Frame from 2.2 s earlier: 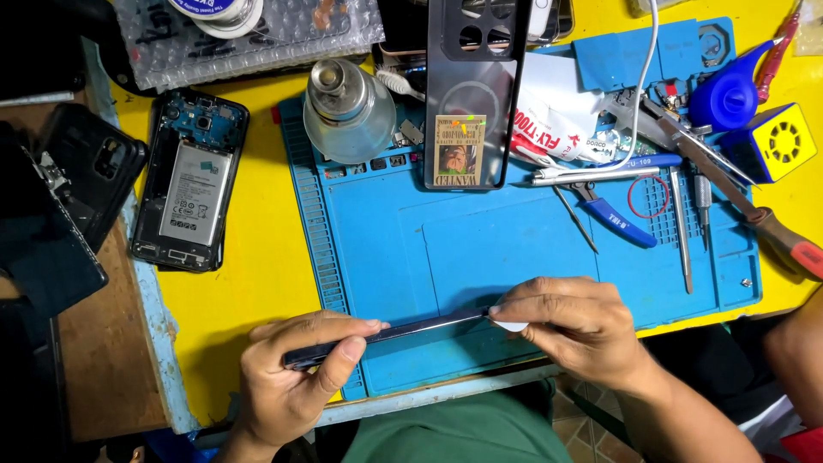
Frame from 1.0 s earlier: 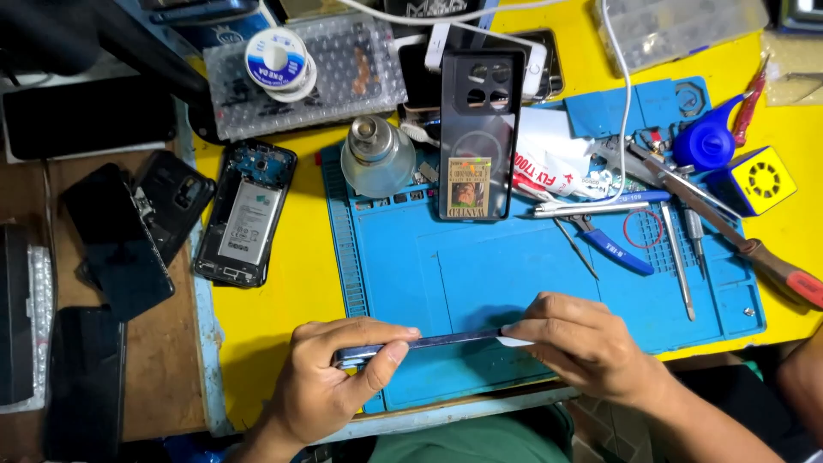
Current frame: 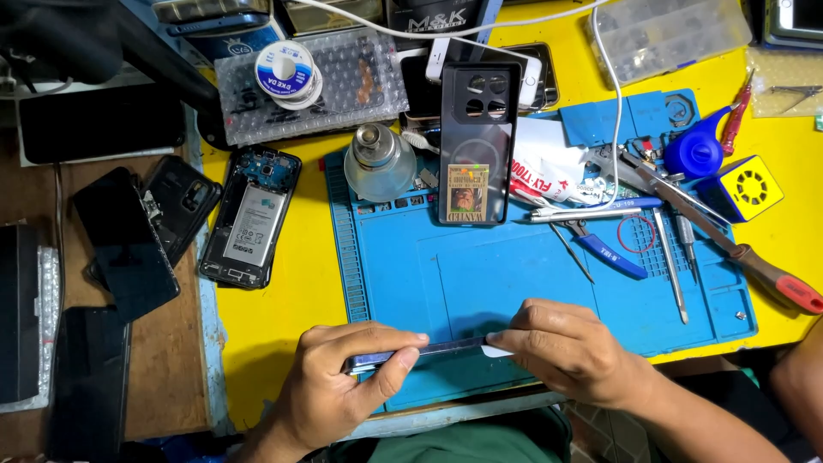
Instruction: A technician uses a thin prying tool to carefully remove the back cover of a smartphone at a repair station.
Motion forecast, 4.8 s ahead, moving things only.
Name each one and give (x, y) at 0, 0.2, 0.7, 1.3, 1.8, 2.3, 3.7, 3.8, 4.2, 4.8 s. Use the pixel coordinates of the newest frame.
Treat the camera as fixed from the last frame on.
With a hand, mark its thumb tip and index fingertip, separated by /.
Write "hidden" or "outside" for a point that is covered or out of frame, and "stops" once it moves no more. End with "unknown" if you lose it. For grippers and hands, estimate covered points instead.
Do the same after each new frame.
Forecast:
dark blue smartphone: (424, 351) (425, 353) (424, 365) (416, 370) (424, 355) (421, 349) (406, 300) stops
thin white plastic pry card: (496, 350) (496, 351) (484, 362) (473, 367) (492, 353) (516, 353) (494, 310) (492, 312) (490, 316) (481, 318)
left hand: (413, 354)/(424, 341) (418, 354)/(425, 343) (430, 365)/(439, 353) (414, 366)/(436, 358) (402, 353)/(423, 349) (394, 346)/(409, 342) (398, 308)/(397, 290) (399, 309)/(398, 291) (396, 307)/(395, 292) (400, 309)/(388, 291)
right hand: (503, 348)/(491, 335) (501, 349)/(489, 336) (488, 362)/(478, 347) (478, 368)/(463, 353) (502, 357)/(486, 344) (525, 354)/(507, 340) (504, 301)/(492, 308) (505, 300)/(492, 306) (507, 306)/(488, 308) (503, 317)/(491, 307)

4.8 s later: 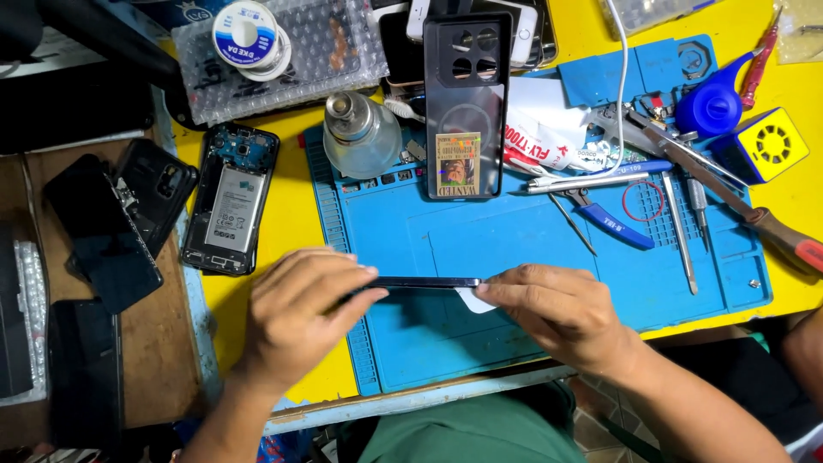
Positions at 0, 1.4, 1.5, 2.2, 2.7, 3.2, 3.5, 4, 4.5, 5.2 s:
thin white plastic pry card: (476, 300) (507, 270) (511, 261) (512, 245) stops
double-edge razor blade: (597, 157) hidden hidden hidden hidden (487, 291) (484, 292) (486, 293) (482, 293) (480, 289)
left hand: (387, 294)/(372, 277) (443, 290)/(453, 297) (444, 293)/(455, 298) (441, 292)/(455, 298) (441, 286)/(453, 297) (444, 294)/(452, 301) (438, 289)/(455, 299) (440, 293)/(454, 302) (440, 290)/(456, 297) (452, 284)/(459, 281)
right hand: (496, 300)/(483, 290) (516, 279)/(506, 253) (520, 277)/(513, 245) (585, 160)/(595, 167) (622, 208)/(629, 192) (504, 301)/(495, 286) (499, 300)/(490, 285) (502, 303)/(494, 287) (494, 303)/(488, 290) (489, 303)/(481, 288)

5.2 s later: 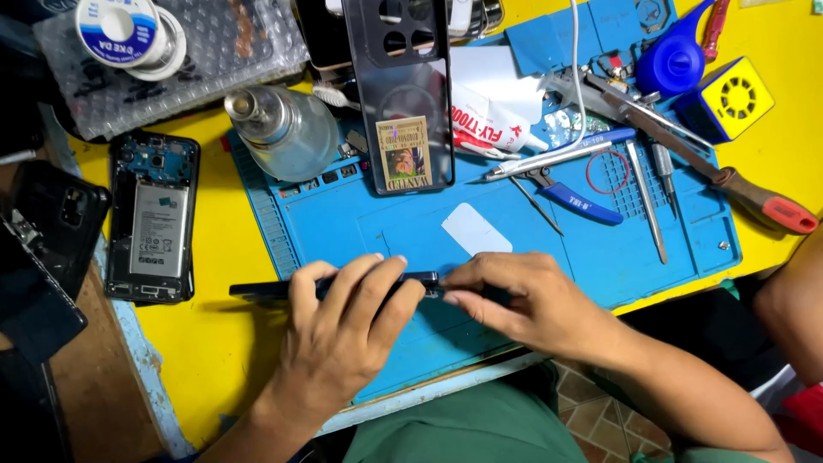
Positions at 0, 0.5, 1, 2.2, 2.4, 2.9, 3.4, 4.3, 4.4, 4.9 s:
dark blue smartphone: (334, 287) (335, 281) (332, 279) (334, 284) (334, 295) (337, 294) (336, 270) (334, 278) (335, 282) (341, 301)
left hand: (407, 291)/(415, 286) (409, 275)/(413, 285) (401, 268)/(409, 286) (405, 286)/(416, 293) (420, 304)/(414, 306) (417, 302)/(416, 309) (404, 275)/(415, 282) (413, 287)/(415, 295) (411, 297)/(415, 300) (408, 322)/(405, 316)
right hand: (451, 306)/(442, 289) (447, 297)/(451, 290) (446, 299)/(445, 289) (448, 303)/(449, 293) (455, 306)/(451, 294) (459, 305)/(457, 291) (447, 298)/(443, 290) (452, 306)/(448, 297) (456, 308)/(454, 299) (472, 314)/(463, 295)

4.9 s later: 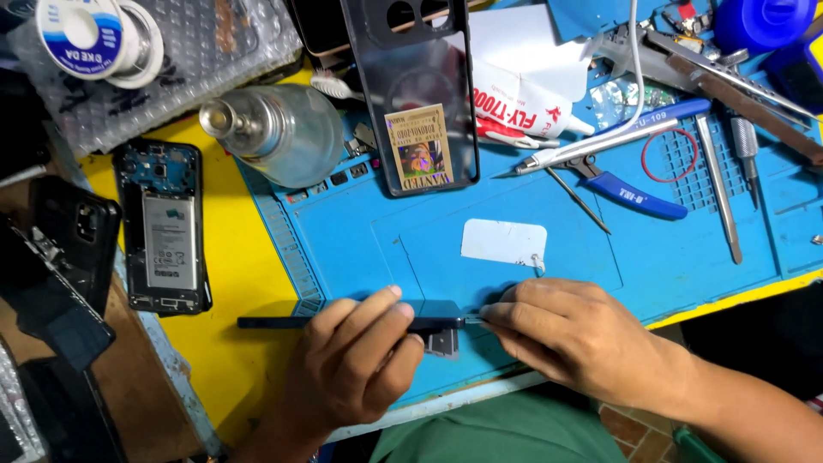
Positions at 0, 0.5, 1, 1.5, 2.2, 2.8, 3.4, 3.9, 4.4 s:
dark blue smartphone: (351, 323) (357, 316) (353, 313) (352, 293) (350, 295) (345, 295) (323, 304) (341, 372) (317, 384)
double-edge razor blade: (476, 318) (481, 318) (478, 316) (467, 301) (472, 304) (463, 311) (481, 275) (498, 241) (547, 171)
left hand: (425, 343)/(420, 340) (433, 351)/(426, 349) (416, 337)/(420, 329) (416, 307)/(444, 295) (426, 293)/(436, 309) (427, 288)/(424, 314) (403, 305)/(395, 310) (398, 366)/(317, 414) (406, 369)/(322, 422)
right hand: (495, 337)/(485, 314) (498, 332)/(491, 319) (493, 331)/(494, 317) (486, 332)/(478, 309) (478, 325)/(495, 325) (466, 326)/(485, 330) (489, 341)/(495, 340) (523, 273)/(520, 263) (564, 212)/(565, 171)

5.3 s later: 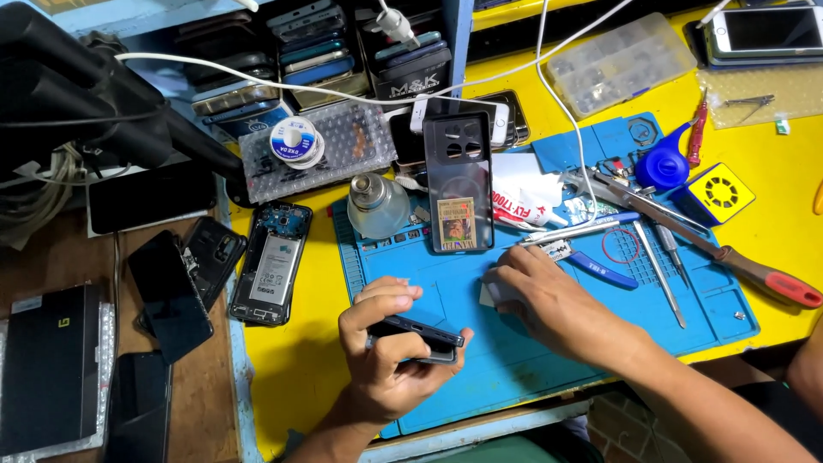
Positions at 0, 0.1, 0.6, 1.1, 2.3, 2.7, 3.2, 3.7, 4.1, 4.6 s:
dark blue smartphone: (414, 334) (410, 333) (422, 339) (471, 319) (469, 336) (410, 330) (420, 328) stops
thin white plastic pry card: (499, 293) (498, 294) (496, 297) (491, 298) hidden hidden (525, 294) (537, 337) (547, 337) (502, 345)
left hand: (466, 336)/(425, 348) (461, 341)/(415, 350) (472, 345)/(432, 358) (502, 333)/(456, 332) (497, 359)/(465, 340) (461, 354)/(472, 341) (483, 351)/(487, 346) (483, 356)/(488, 352) (474, 350)/(481, 355) (477, 356)/(480, 354)
right hand: (502, 304)/(489, 290) (499, 305)/(490, 294) (502, 317)/(481, 288) (503, 318)/(490, 296) (493, 307)/(488, 301) (502, 295)/(500, 287) (544, 306)/(525, 289) (552, 337)/(540, 331) (561, 347)/(550, 324) (534, 347)/(521, 334)

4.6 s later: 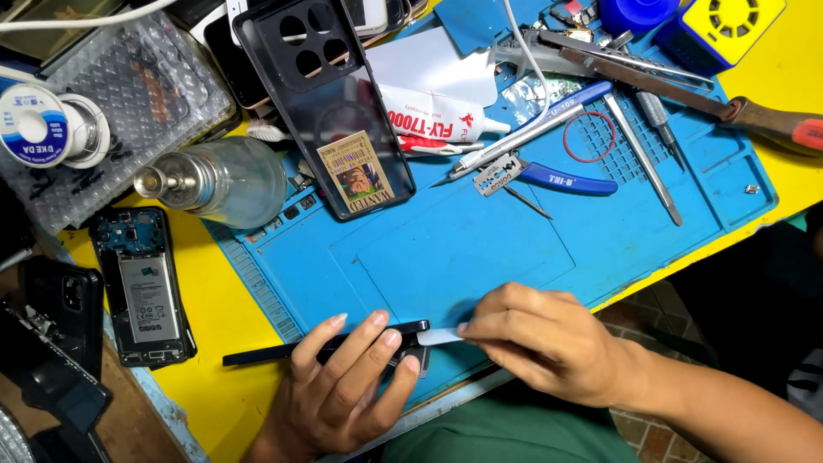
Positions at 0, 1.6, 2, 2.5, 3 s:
dark blue smartphone: (327, 345) hidden hidden hidden (283, 415)

